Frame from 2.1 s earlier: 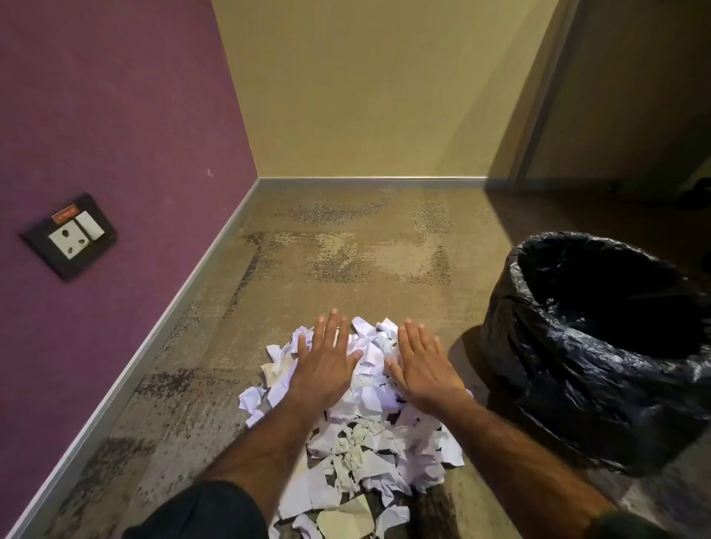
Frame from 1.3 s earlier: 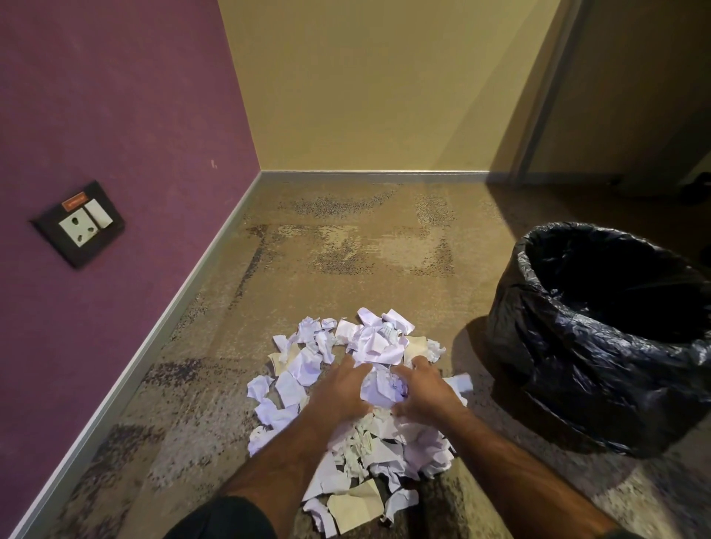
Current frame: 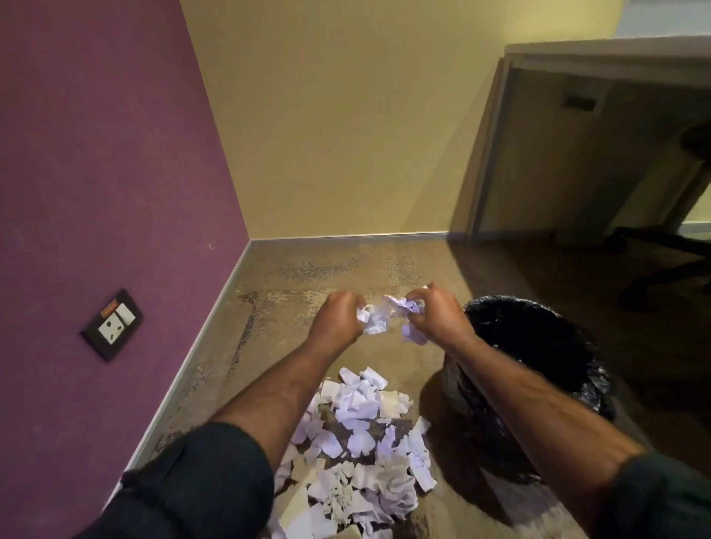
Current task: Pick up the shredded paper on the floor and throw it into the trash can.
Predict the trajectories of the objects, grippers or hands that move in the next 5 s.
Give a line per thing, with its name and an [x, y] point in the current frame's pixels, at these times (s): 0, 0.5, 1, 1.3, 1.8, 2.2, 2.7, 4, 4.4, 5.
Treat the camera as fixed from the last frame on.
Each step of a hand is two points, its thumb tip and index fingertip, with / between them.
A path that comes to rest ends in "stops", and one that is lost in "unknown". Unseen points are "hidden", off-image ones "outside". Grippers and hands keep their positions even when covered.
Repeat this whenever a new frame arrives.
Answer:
bunch of torn paper scraps: [389, 316] [513, 302] [503, 369] stops
bunch of torn paper scraps: [359, 397] [359, 397] [359, 397] [359, 397] [359, 397] [359, 397] [354, 395] [352, 408] [359, 373] [437, 291]
left hand: [362, 322]/[365, 315] [501, 303]/[495, 303] [511, 320]/[521, 286] [484, 297]/[485, 266] [385, 327]/[380, 288] [356, 367]/[342, 332] [352, 403]/[327, 374] [342, 412]/[349, 402] [349, 374]/[356, 369] [418, 298]/[425, 295]
right hand: [414, 313]/[412, 296] [534, 301]/[528, 281] [548, 299]/[546, 273] [505, 295]/[519, 268] [405, 333]/[425, 295] [373, 373]/[394, 340] [355, 413]/[388, 380] [365, 416]/[358, 407] [372, 377]/[365, 369] [458, 303]/[452, 289]

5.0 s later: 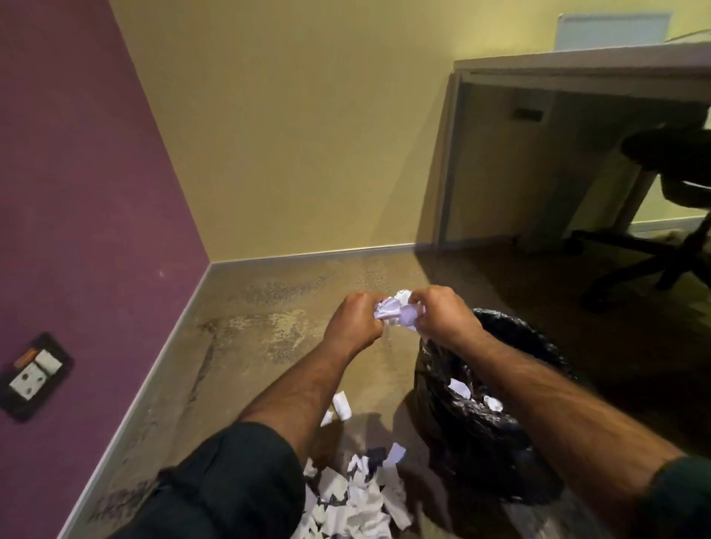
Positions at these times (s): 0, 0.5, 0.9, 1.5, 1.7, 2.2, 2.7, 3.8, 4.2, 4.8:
bunch of torn paper scraps: [398, 310] [473, 317] [476, 324] [472, 394] stops
bunch of torn paper scraps: hidden hidden hidden hidden [366, 492] [366, 492] [366, 492] [355, 497] [357, 489] [351, 455]
left hand: [379, 320]/[386, 315] [447, 330]/[456, 322] [473, 340]/[463, 300] [435, 326]/[417, 277] [408, 331]/[389, 279] [337, 367]/[316, 317] [321, 431]/[302, 381] outside/[340, 473] [335, 515]/[342, 491] [318, 475]/[330, 468]
right hand: [420, 322]/[414, 307] [509, 326]/[497, 312] [512, 329]/[505, 307] [455, 337]/[472, 283] [429, 342]/[442, 288] [365, 377]/[374, 326] [352, 440]/[373, 392] outside/[355, 469] [357, 513]/[354, 493] [352, 469]/[348, 455]

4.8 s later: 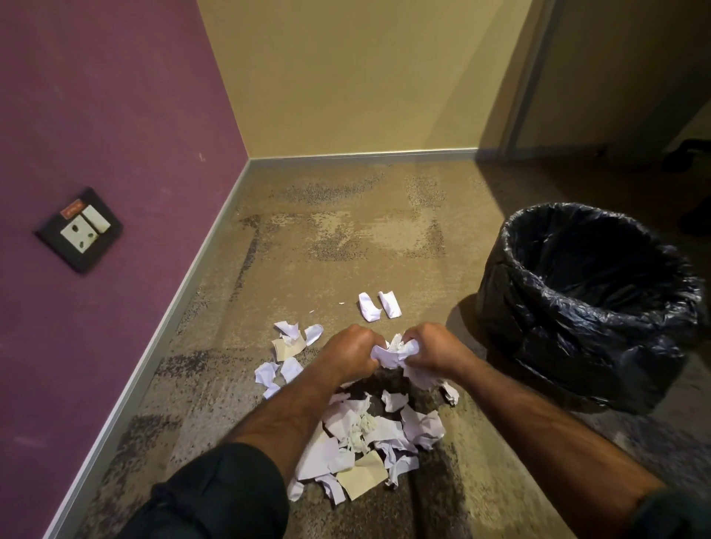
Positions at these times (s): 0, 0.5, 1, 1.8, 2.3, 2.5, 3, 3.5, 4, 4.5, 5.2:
bunch of torn paper scraps: [396, 352] [402, 281] [497, 209] [586, 217] [604, 222] [564, 297] [564, 297] [564, 297] hidden hidden hidden
left hand: [371, 359]/[383, 355] [373, 282]/[388, 280] [454, 205]/[468, 199] [616, 212]/[618, 190] [626, 203]/[620, 180] [622, 213]/[608, 170] [559, 220]/[540, 157] [417, 243]/[402, 187] [330, 322]/[321, 280] [320, 353]/[307, 328] [327, 469]/[339, 381]
right hand: [407, 358]/[402, 345] [426, 278]/[420, 269] [552, 198]/[552, 193] [637, 221]/[637, 193] [626, 225]/[652, 183] [621, 227]/[655, 183] [570, 191]/[608, 164] [414, 226]/[444, 200] [382, 314]/[405, 289] [389, 366]/[407, 349] [398, 472]/[396, 391]

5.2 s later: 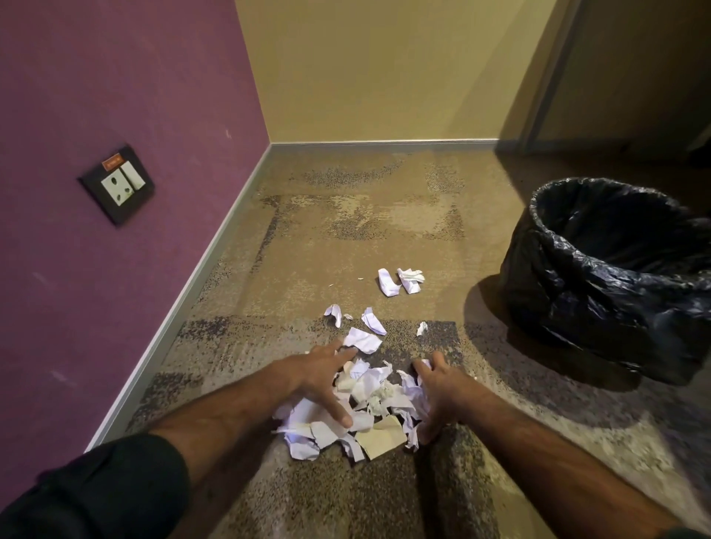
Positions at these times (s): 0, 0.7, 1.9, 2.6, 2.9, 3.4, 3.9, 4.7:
bunch of torn paper scraps: [372, 400] [383, 387] [462, 217] [607, 197] [634, 221] [624, 258] hidden hidden
left hand: [347, 427]/[359, 347] [363, 391]/[370, 381] [455, 200]/[466, 195] [612, 166]/[619, 163] [653, 159]/[642, 153] [680, 151]/[660, 153] [551, 175]/[517, 158] [383, 298]/[359, 283]
right hand: [417, 435]/[415, 360] [402, 401]/[401, 379] [531, 217]/[526, 202] [675, 207]/[684, 185] [692, 209]/[693, 174] [668, 201]/[677, 167] [537, 202]/[556, 166] [411, 288]/[419, 260]

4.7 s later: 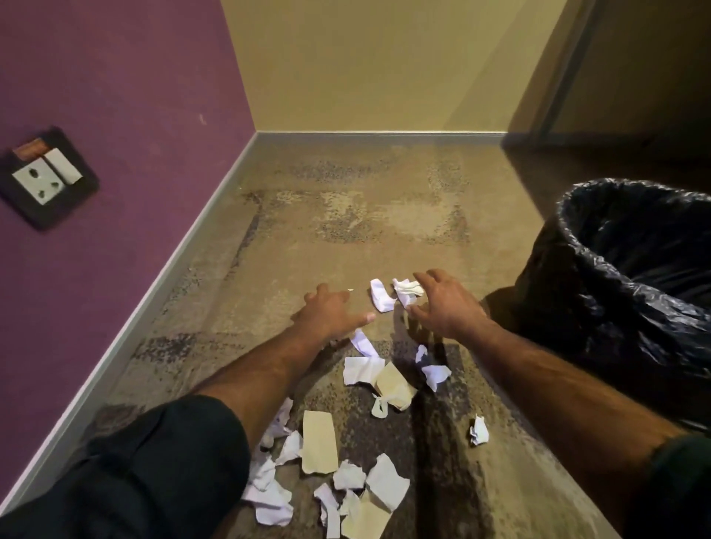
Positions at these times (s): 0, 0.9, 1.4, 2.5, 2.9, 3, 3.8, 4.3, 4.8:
bunch of torn paper scraps: [380, 371] [388, 363] [393, 379] [411, 391] [457, 294] [499, 237] [675, 193] [644, 285] [644, 285]
left hand: [374, 317]/[347, 297] [402, 390]/[381, 348] [388, 410]/[379, 335] [383, 401]/[391, 404] [431, 305]/[461, 308] [467, 261]/[501, 258] outside/[689, 132] [548, 197]/[526, 158] [355, 288]/[351, 271]
right hand: [407, 306]/[417, 272] [377, 318]/[373, 315] [415, 404]/[407, 360] [431, 398]/[439, 400] [517, 304]/[498, 293] [563, 242]/[544, 235] outside [591, 193]/[585, 166] [444, 298]/[448, 275]

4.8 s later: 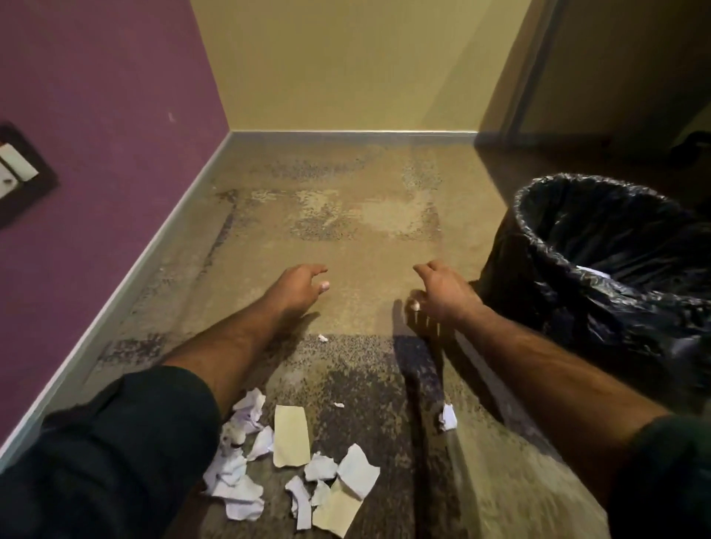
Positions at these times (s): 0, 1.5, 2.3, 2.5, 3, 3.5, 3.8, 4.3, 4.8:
bunch of torn paper scraps: [292, 467] [292, 467] [292, 467] [292, 467] [283, 475] [279, 475] [286, 477] [290, 455] [305, 409]
left hand: [327, 285]/[324, 268] [313, 323]/[316, 329] [336, 382]/[333, 382] [331, 413]/[340, 411] [231, 506]/[279, 386] [232, 516]/[284, 386] [267, 516]/[311, 387] [292, 458]/[288, 440] [277, 426]/[273, 410]
right hand: [414, 292]/[418, 270] [417, 332]/[418, 326] [420, 417]/[423, 387] [386, 431]/[387, 405] outside/[338, 421] outside/[326, 405] [282, 521]/[307, 416] [303, 460]/[311, 447] [351, 410]/[347, 413]

